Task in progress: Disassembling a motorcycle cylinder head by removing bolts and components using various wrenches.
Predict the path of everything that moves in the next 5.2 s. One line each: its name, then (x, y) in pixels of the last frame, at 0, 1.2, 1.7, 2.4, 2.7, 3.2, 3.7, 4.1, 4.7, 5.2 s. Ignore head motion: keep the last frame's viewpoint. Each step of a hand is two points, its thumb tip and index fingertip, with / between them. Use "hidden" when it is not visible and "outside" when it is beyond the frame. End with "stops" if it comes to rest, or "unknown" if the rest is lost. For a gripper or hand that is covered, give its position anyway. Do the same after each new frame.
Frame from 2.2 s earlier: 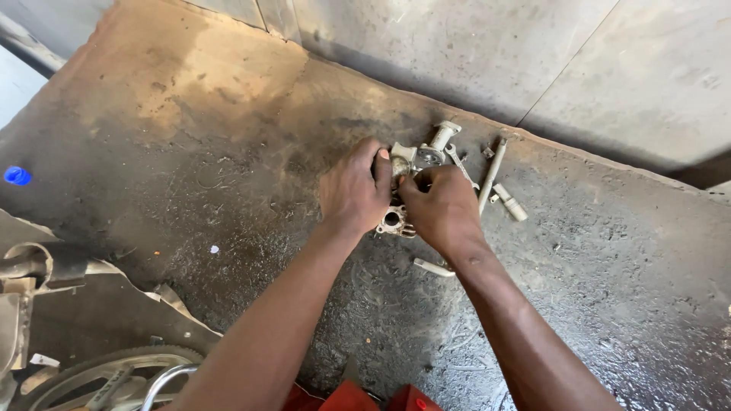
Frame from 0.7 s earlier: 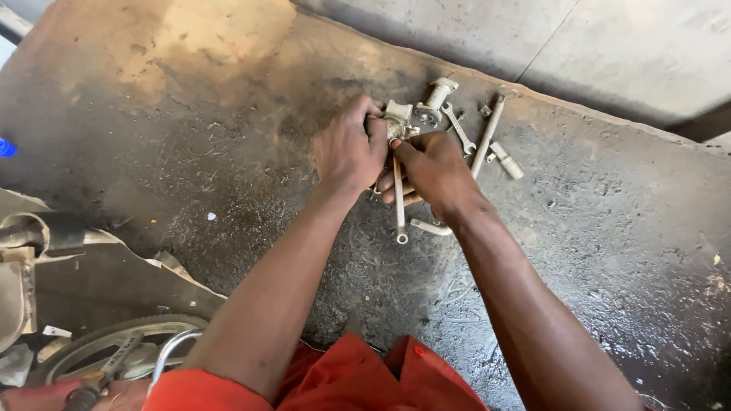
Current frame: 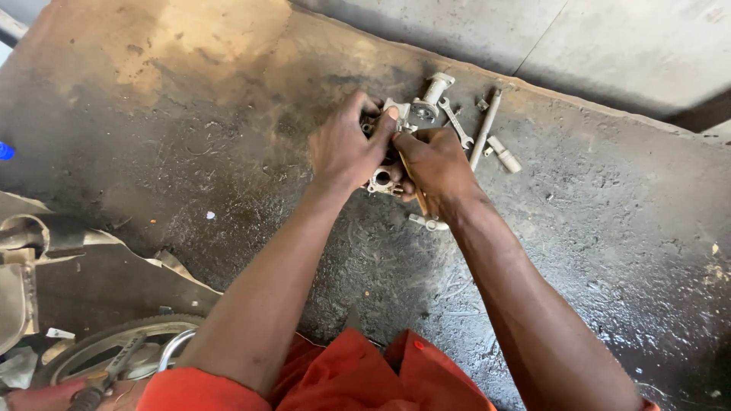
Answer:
silver ring spanner: (416, 185) hidden (409, 193) (399, 187) (394, 185) (387, 181) (392, 182) (450, 113) (389, 179) (451, 110)
right hand: (390, 139)/(384, 157) (396, 141)/(403, 163) (391, 146)/(384, 166) (391, 140)/(396, 148) (396, 135)/(399, 138) (395, 129)/(383, 151) (400, 132)/(387, 148) (404, 128)/(402, 134) (397, 129)/(387, 148) (400, 131)/(401, 132)

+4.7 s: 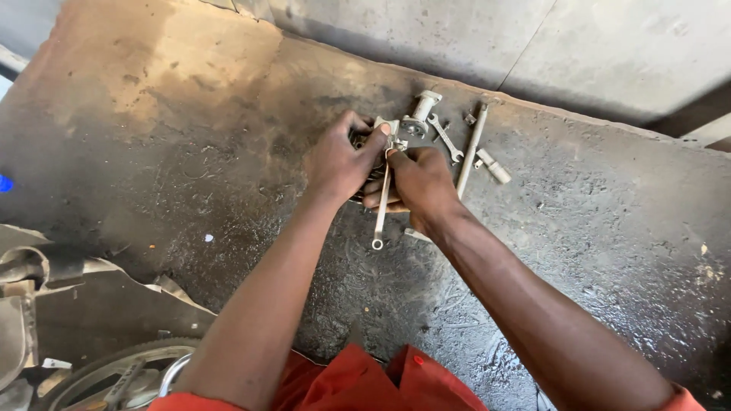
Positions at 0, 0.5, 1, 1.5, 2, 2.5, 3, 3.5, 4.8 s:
silver ring spanner: (384, 199) (440, 130) (400, 200) (442, 160) (378, 200) (413, 195) (406, 200) (438, 159) (417, 192)
right hand: (389, 151)/(380, 169) (392, 152)/(394, 152) (388, 154)/(379, 178) (396, 161)/(395, 167) (393, 157)/(374, 165) (384, 154)/(382, 180) (385, 160)/(380, 186) (392, 162)/(398, 182) (384, 156)/(386, 177)

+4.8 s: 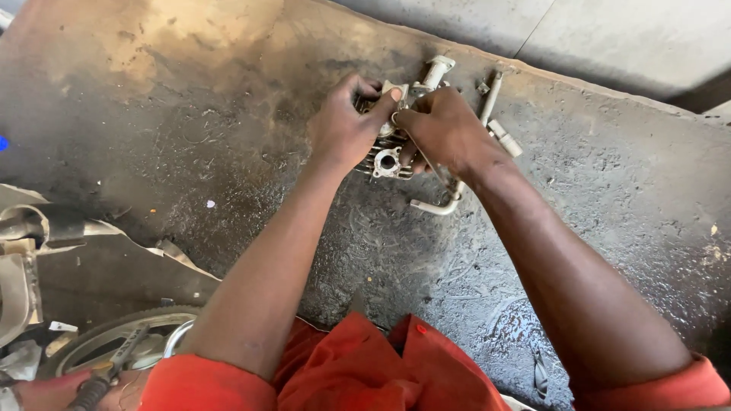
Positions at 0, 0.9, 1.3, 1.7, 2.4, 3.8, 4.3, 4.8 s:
silver ring spanner: (427, 158) (407, 164) (399, 166) (401, 165) (403, 163) (397, 166) (456, 120) (407, 167)
right hand: (394, 119)/(395, 141) (400, 123)/(406, 137) (398, 114)/(390, 134) (396, 122)/(400, 133) (401, 115)/(384, 143) (405, 115)/(388, 137) (401, 119)/(405, 123) (403, 118)/(389, 136)

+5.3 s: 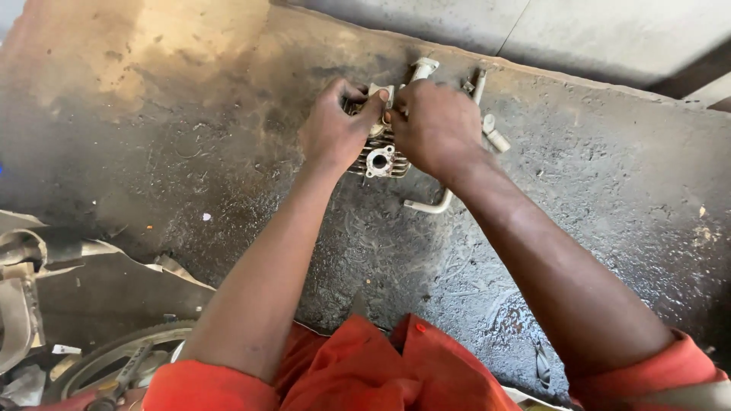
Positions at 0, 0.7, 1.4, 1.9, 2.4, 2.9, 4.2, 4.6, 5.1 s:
silver ring spanner: (440, 119) (381, 166) (387, 166) (391, 166) (418, 142) (402, 164) (372, 159) (433, 109) (423, 57)
left hand: (388, 91)/(360, 105) (387, 99)/(364, 104) (384, 94)/(363, 104) (387, 98)/(363, 103) (380, 93)/(360, 103) (387, 95)/(363, 103) (389, 99)/(366, 104) (382, 91)/(365, 101) (382, 101)/(378, 87)
right hand: (389, 117)/(395, 126) (386, 118)/(374, 137) (382, 123)/(396, 140) (379, 121)/(374, 144) (384, 113)/(382, 132) (385, 122)/(382, 143) (387, 112)/(373, 133) (389, 125)/(394, 137) outside/(408, 34)

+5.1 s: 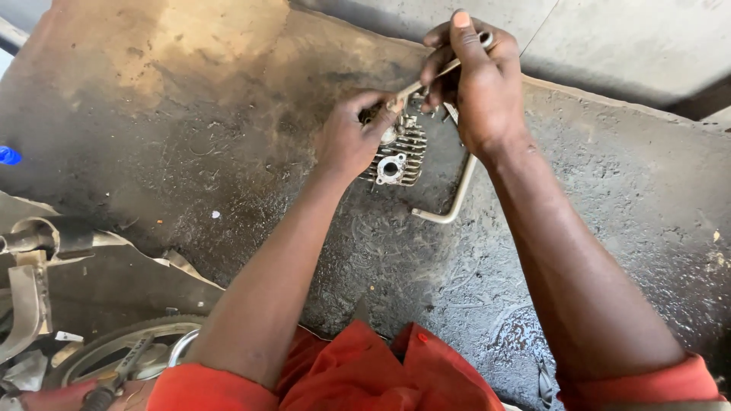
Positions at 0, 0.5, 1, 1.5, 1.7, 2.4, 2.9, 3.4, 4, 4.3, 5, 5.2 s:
silver ring spanner: (441, 71) (426, 97) (414, 116) (432, 140) (426, 172) (420, 174) (453, 130) (420, 174) (426, 170) (443, 132) (437, 155) (414, 171)
right hand: (460, 11)/(427, 47) (431, 87)/(415, 84) (387, 120)/(390, 127) (395, 110)/(401, 153) (402, 141)/(396, 169) (398, 131)/(387, 149) (405, 141)/(412, 159) (394, 132)/(388, 156) (398, 134)/(395, 161) (398, 145)/(401, 157) (411, 137)/(408, 147) (402, 136)/(396, 152)

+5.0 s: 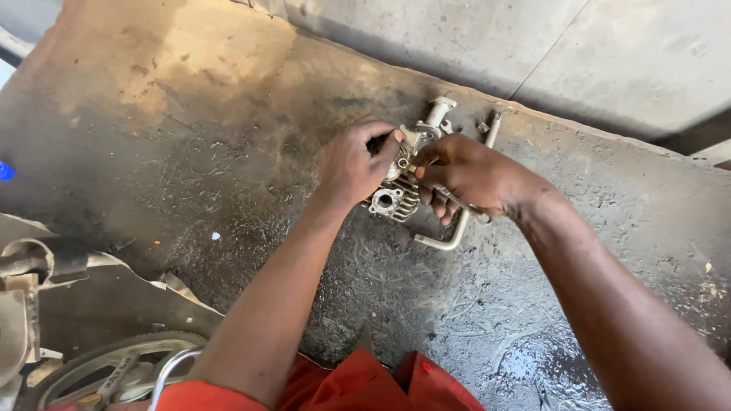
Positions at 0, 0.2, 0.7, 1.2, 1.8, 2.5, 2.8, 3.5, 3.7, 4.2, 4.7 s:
silver ring spanner: (443, 191) (420, 207) (400, 212) (438, 196) (447, 164) (440, 197) (435, 199) (433, 201) (434, 198) (445, 174) (446, 170)
right hand: (419, 174)/(414, 181) (410, 173)/(402, 186) (406, 176)/(385, 190) (411, 176)/(401, 191) (422, 163)/(408, 178) (415, 179)/(411, 172) (405, 176)/(410, 193) (404, 174)/(415, 203) (402, 179)/(417, 206) (412, 175)/(439, 186) (423, 174)/(444, 186)

